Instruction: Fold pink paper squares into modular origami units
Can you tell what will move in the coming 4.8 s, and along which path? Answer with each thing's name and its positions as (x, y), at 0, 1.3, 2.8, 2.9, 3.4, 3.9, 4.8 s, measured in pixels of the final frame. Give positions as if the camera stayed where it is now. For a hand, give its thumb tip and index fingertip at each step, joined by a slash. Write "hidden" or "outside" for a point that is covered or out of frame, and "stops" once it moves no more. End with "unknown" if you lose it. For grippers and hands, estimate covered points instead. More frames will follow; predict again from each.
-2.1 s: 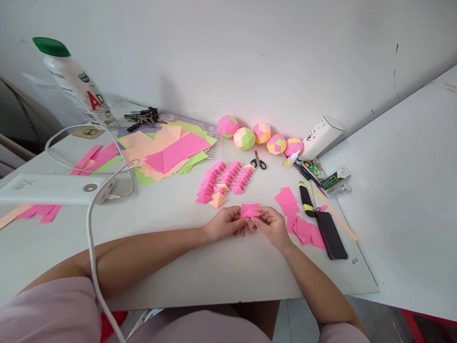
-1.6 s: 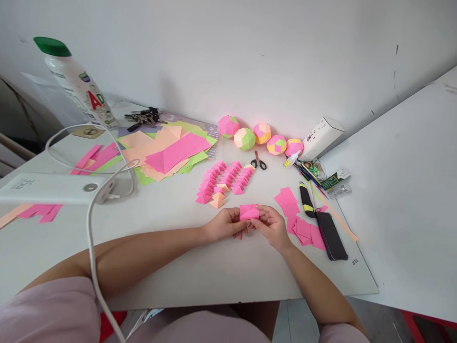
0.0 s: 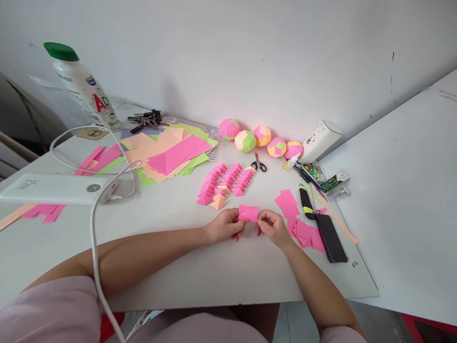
pink paper square: (248, 213) (250, 210) (249, 220) stops
left hand: (250, 220)/(245, 226) (250, 214)/(238, 211) (249, 225)/(255, 213) (249, 225)/(256, 214) (250, 224)/(256, 222) (249, 224)/(255, 225) (251, 220)/(250, 218)
right hand: (258, 221)/(261, 224) (261, 217)/(263, 223) (253, 222)/(254, 225) (253, 222)/(253, 224) (254, 222)/(254, 218) (254, 221)/(254, 220) (253, 221)/(249, 217)

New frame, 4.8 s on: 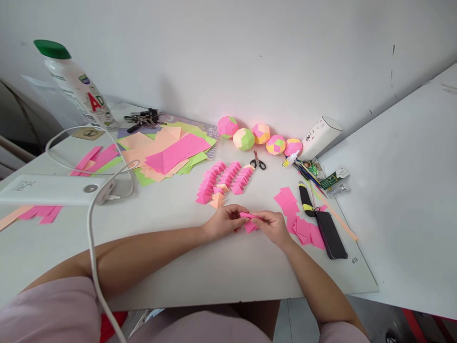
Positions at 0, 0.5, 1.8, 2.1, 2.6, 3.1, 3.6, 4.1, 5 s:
pink paper square: (249, 221) (251, 224) (252, 228) (252, 229) (254, 226) (249, 230) (250, 224) (252, 221) (245, 217)
left hand: (250, 218)/(249, 216) (250, 217)/(248, 220) (251, 219)/(247, 221) (250, 219)/(246, 222) (245, 210)/(240, 215) (249, 224)/(244, 224) (246, 216)/(241, 219) (249, 213)/(245, 212) (249, 213)/(246, 209)
right hand: (252, 219)/(248, 216) (253, 220)/(249, 219) (252, 222)/(246, 221) (252, 222)/(247, 223) (255, 219)/(251, 221) (252, 223)/(252, 229) (260, 221)/(261, 224) (260, 217)/(262, 220) (251, 223)/(254, 218)

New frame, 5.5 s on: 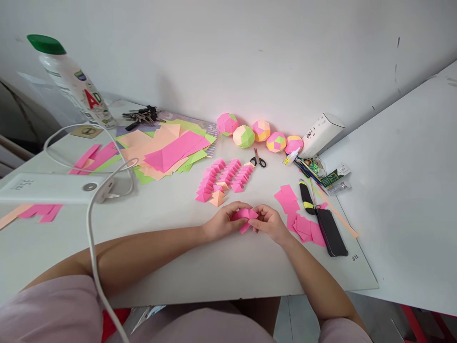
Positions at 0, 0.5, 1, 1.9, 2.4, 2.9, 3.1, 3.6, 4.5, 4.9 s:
left hand: (249, 219)/(251, 210) (248, 219)/(253, 209) (249, 218)/(253, 209) (249, 218)/(253, 218) (249, 219)/(252, 220) (250, 220)/(252, 221) (250, 219)/(252, 221) (250, 218)/(249, 219) stops
right hand: (250, 221)/(252, 216) (253, 219)/(256, 223) (254, 218)/(257, 222) (254, 219)/(254, 215) (255, 219)/(256, 216) (256, 218)/(258, 217) (257, 216)/(258, 216) (261, 212)/(260, 216) (253, 218)/(251, 218) (254, 218)/(251, 216)

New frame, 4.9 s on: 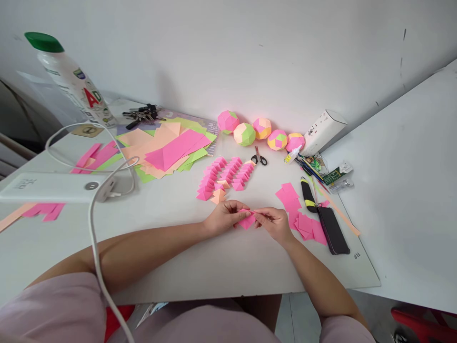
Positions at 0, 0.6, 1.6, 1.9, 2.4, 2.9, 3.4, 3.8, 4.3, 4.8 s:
right hand: (255, 216)/(252, 214) (255, 216)/(253, 215) (252, 218)/(253, 221) (255, 220)/(257, 223) (258, 212)/(259, 215) (263, 208)/(263, 212) (258, 210)/(258, 208) (255, 215)/(253, 212) stops

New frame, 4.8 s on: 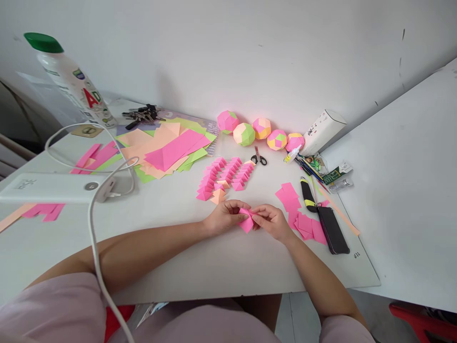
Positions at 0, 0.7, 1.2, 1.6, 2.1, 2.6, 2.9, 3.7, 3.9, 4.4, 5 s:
left hand: (251, 215)/(252, 210) (250, 214)/(249, 208) (251, 213)/(250, 209) (251, 217)/(249, 218) (251, 216)/(247, 218) (251, 216)/(248, 218) (250, 216)/(248, 219) (251, 217)/(247, 218) (251, 217)/(247, 219) (251, 217)/(237, 221) (251, 216)/(241, 221)
right hand: (254, 217)/(251, 213) (250, 221)/(248, 217) (252, 220)/(246, 219) (252, 219)/(249, 221) (251, 218)/(248, 219) (251, 218)/(249, 216) (252, 217)/(251, 219) (252, 219)/(254, 224) (252, 220)/(253, 226) (254, 217)/(255, 223) (253, 217)/(255, 221)

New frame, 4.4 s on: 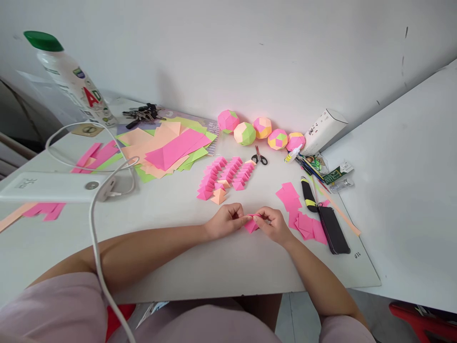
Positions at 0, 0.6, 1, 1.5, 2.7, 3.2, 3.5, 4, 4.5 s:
pink paper square: (251, 224) (252, 225) (254, 214) (249, 213) stops
left hand: (252, 217)/(238, 221) (251, 216)/(241, 221) (251, 210)/(245, 216) (250, 209)/(244, 204) (250, 215)/(251, 211) (251, 215)/(251, 209) (251, 215)/(251, 210) (251, 215)/(250, 210) (251, 214)/(248, 213)
right hand: (255, 217)/(256, 223) (254, 217)/(255, 221) (254, 216)/(254, 216) (254, 216)/(253, 216) (255, 216)/(252, 209) (255, 217)/(252, 211) (255, 216)/(252, 211) (254, 217)/(250, 212) (252, 219)/(248, 214)

